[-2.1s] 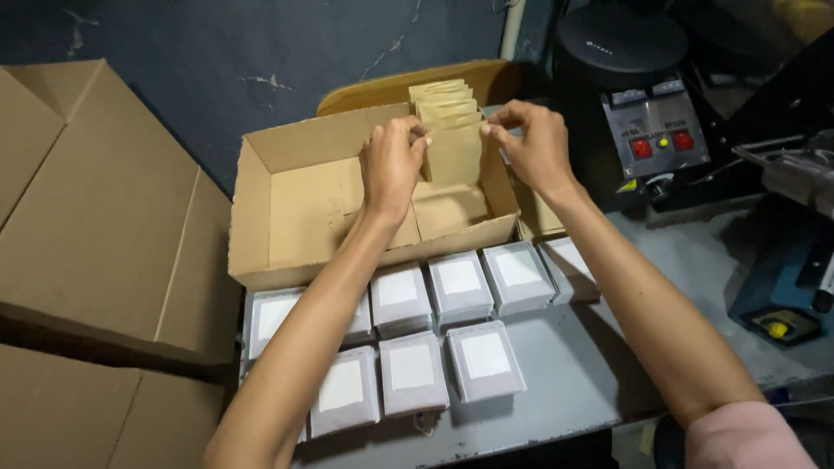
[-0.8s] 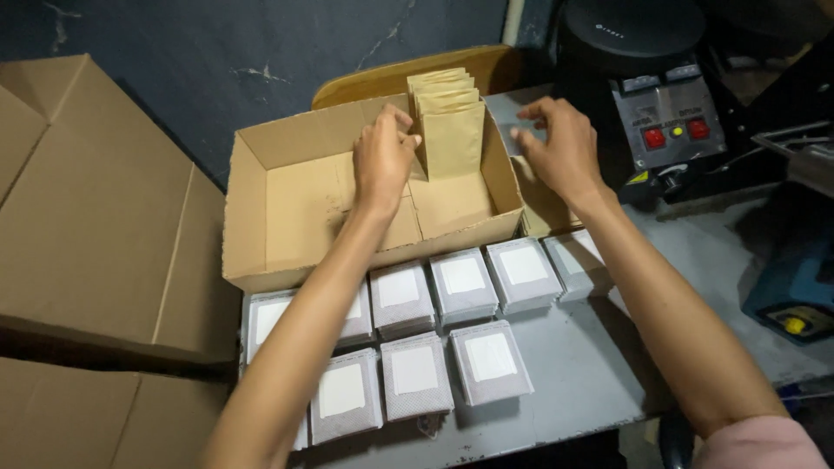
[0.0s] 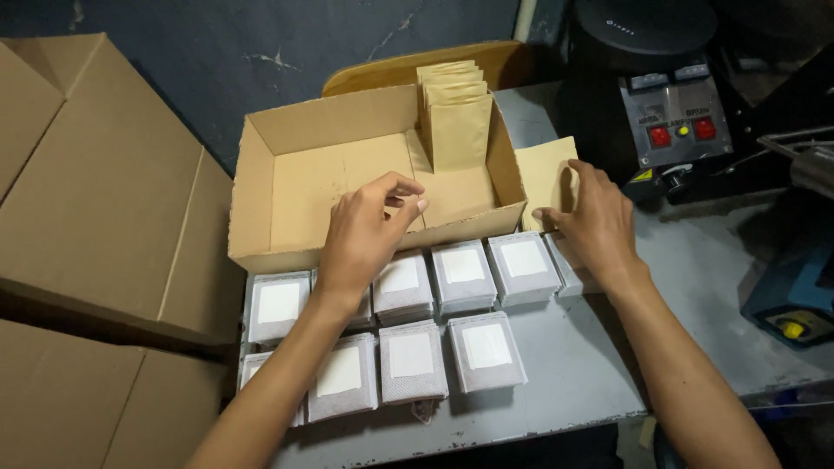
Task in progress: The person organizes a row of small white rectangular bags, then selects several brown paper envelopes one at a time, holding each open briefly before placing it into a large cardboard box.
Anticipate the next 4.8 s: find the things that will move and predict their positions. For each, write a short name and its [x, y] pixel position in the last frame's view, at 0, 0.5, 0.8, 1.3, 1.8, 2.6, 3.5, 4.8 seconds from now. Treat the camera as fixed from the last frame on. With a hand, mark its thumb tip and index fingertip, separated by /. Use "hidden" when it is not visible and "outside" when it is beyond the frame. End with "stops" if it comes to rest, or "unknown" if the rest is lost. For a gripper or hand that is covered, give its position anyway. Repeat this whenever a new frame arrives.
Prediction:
brown paper envelope: [549, 180] [558, 179] [565, 164] [477, 233] [462, 241] [482, 260] [539, 300] [461, 267]
left hand: [424, 201]/[423, 192] [440, 239]/[434, 220] [465, 262]/[449, 222] [449, 257]/[443, 260] [414, 245]/[419, 261] [438, 258]/[425, 232] [459, 282]/[461, 259] [423, 287]/[423, 304]
right hand: [547, 215]/[572, 161] [579, 187]/[599, 142] [562, 189]/[579, 163] [505, 232]/[509, 218] [513, 233]/[516, 250] [509, 242]/[519, 239] [542, 269]/[531, 270] [507, 245]/[509, 218]

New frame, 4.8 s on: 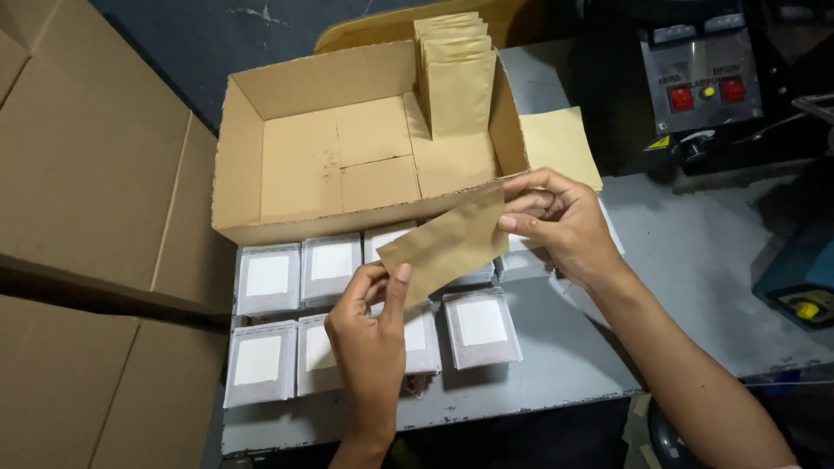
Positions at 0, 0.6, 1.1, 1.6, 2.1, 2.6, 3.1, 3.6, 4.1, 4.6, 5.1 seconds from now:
brown paper envelope: [446, 246] [447, 245] [437, 241] [443, 237] [453, 230] [456, 249] [461, 239] [455, 250] [416, 265] [413, 251] [394, 259]
left hand: [404, 267]/[406, 285] [400, 266]/[401, 267] [385, 257]/[386, 265] [405, 261]/[392, 269] [413, 258]/[400, 261] [384, 244]/[388, 246] [413, 273]/[396, 245] [378, 255]/[380, 242] [447, 264]/[350, 228] [431, 254]/[347, 226] [413, 255]/[338, 237]
right hand: [499, 222]/[503, 192] [502, 229]/[510, 217] [493, 221]/[501, 232] [498, 220]/[498, 220] [514, 241]/[486, 211] [521, 232]/[553, 255] [526, 218]/[493, 207] [529, 221]/[499, 207] [456, 308]/[438, 277] [464, 304]/[479, 290] [585, 223]/[607, 202]

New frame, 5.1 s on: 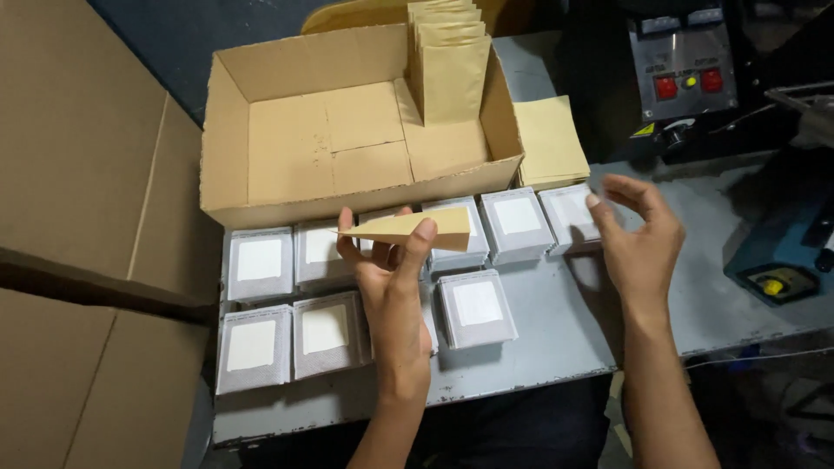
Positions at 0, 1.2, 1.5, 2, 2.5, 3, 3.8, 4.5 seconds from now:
brown paper envelope: [409, 231] [437, 242] [433, 250] [441, 254] [441, 258] [506, 251] [505, 202] [479, 112]
small white rectangular bag: [576, 214] [552, 262] [536, 264] [525, 273] hidden hidden hidden hidden
left hand: [433, 223]/[348, 211] [450, 241]/[387, 215] [448, 246]/[379, 215] [468, 249]/[382, 227] [454, 250]/[392, 225] [461, 268]/[454, 248] [441, 253]/[435, 237] [432, 121]/[431, 102]
right hand: [588, 199]/[610, 179] [548, 269]/[564, 258] [531, 271]/[544, 262] [509, 270]/[527, 264] [493, 293]/[510, 244] [544, 244]/[578, 180] [525, 175]/[507, 175] [506, 113]/[517, 108]

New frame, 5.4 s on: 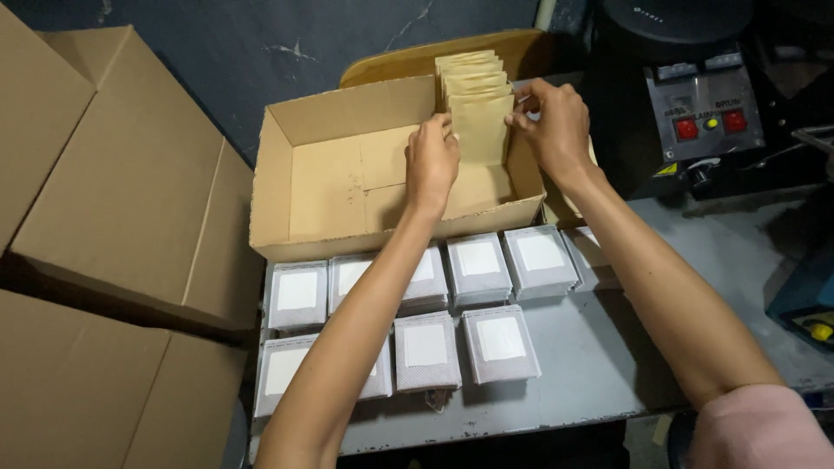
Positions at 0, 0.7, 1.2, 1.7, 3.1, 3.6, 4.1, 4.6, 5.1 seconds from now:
brown paper envelope: [567, 189] [567, 189] [567, 189] [578, 174] [470, 249] [465, 251] [489, 257] [484, 261] [531, 302]
left hand: [448, 139]/[451, 117] [457, 154]/[445, 126] [475, 258]/[456, 220] [483, 307]/[465, 263] [431, 277]/[426, 277] [421, 272]/[423, 275] [450, 285]/[423, 250] [425, 279]/[435, 274] [488, 296]/[474, 266]
right hand: [511, 121]/[516, 103] [567, 144]/[579, 112] [572, 211]/[604, 162] [575, 211]/[609, 152] [521, 240]/[518, 224] [521, 243]/[528, 243] [539, 225]/[539, 244] [523, 247]/[518, 191] [537, 268]/[511, 241]

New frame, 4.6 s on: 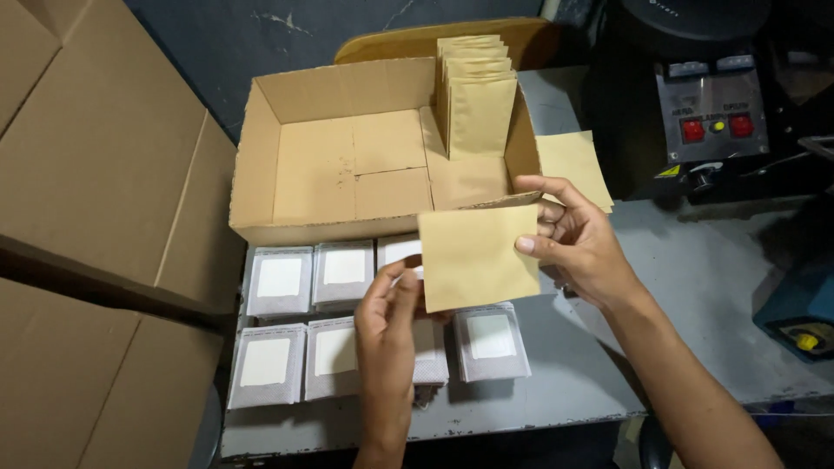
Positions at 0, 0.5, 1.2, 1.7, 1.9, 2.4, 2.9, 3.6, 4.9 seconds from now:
brown paper envelope: [480, 257] [532, 300] [457, 264] [463, 256] [463, 257] [458, 256] [471, 249] [478, 241] [479, 248]
left hand: [413, 272]/[424, 267] [480, 294]/[466, 261] [415, 278]/[410, 284] [418, 271]/[411, 274] [420, 271]/[417, 276] [413, 271]/[406, 274] [431, 279]/[423, 268] [441, 266]/[422, 276] [420, 248]/[428, 239]
right hand: [519, 243]/[517, 184] [535, 266]/[507, 235] [508, 240]/[514, 239] [516, 242]/[545, 230] [520, 242]/[533, 232] [515, 244]/[529, 234] [504, 243]/[512, 241] [527, 239]/[524, 239] [533, 240]/[501, 229]

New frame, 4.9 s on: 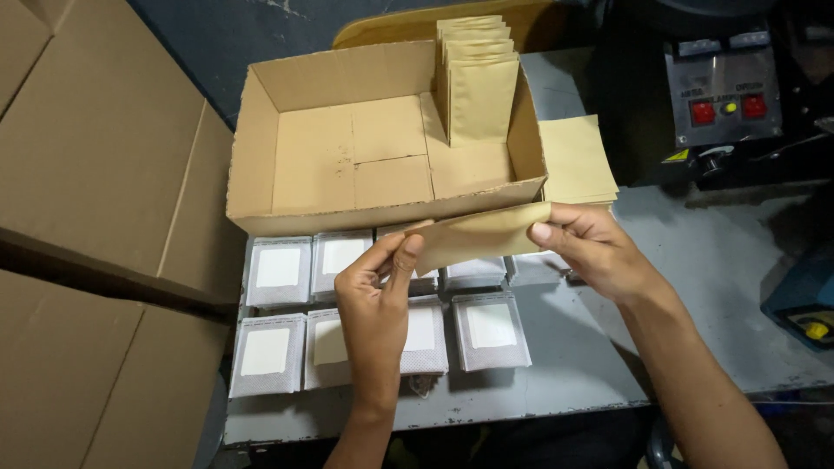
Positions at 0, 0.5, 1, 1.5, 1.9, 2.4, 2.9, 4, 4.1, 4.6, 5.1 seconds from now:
brown paper envelope: [478, 236] [487, 246] [498, 235] [506, 212] [458, 282] [427, 273] [423, 271] [428, 280] [434, 286] stops
small white rectangular bag: hidden hidden hidden hidden [598, 252] [598, 252] [600, 250] [538, 321] [536, 319] [527, 331] [512, 330]
left hand: [417, 236]/[426, 228] [432, 241]/[438, 230] [445, 265]/[431, 232] [427, 281]/[358, 223] [469, 282]/[398, 216] [436, 264]/[374, 230] [428, 261]/[371, 233] [430, 280]/[373, 240] [439, 286]/[372, 240] [443, 283]/[385, 240] [437, 283]/[392, 250]
right hand: [534, 227]/[502, 217] [540, 224]/[505, 216] [564, 215]/[533, 200] [567, 262]/[542, 200] [470, 403]/[475, 297] [602, 262]/[638, 240] [595, 275]/[638, 260] [537, 324]/[548, 314] [540, 319]/[548, 311] [525, 327]/[533, 323] [512, 336]/[535, 320]

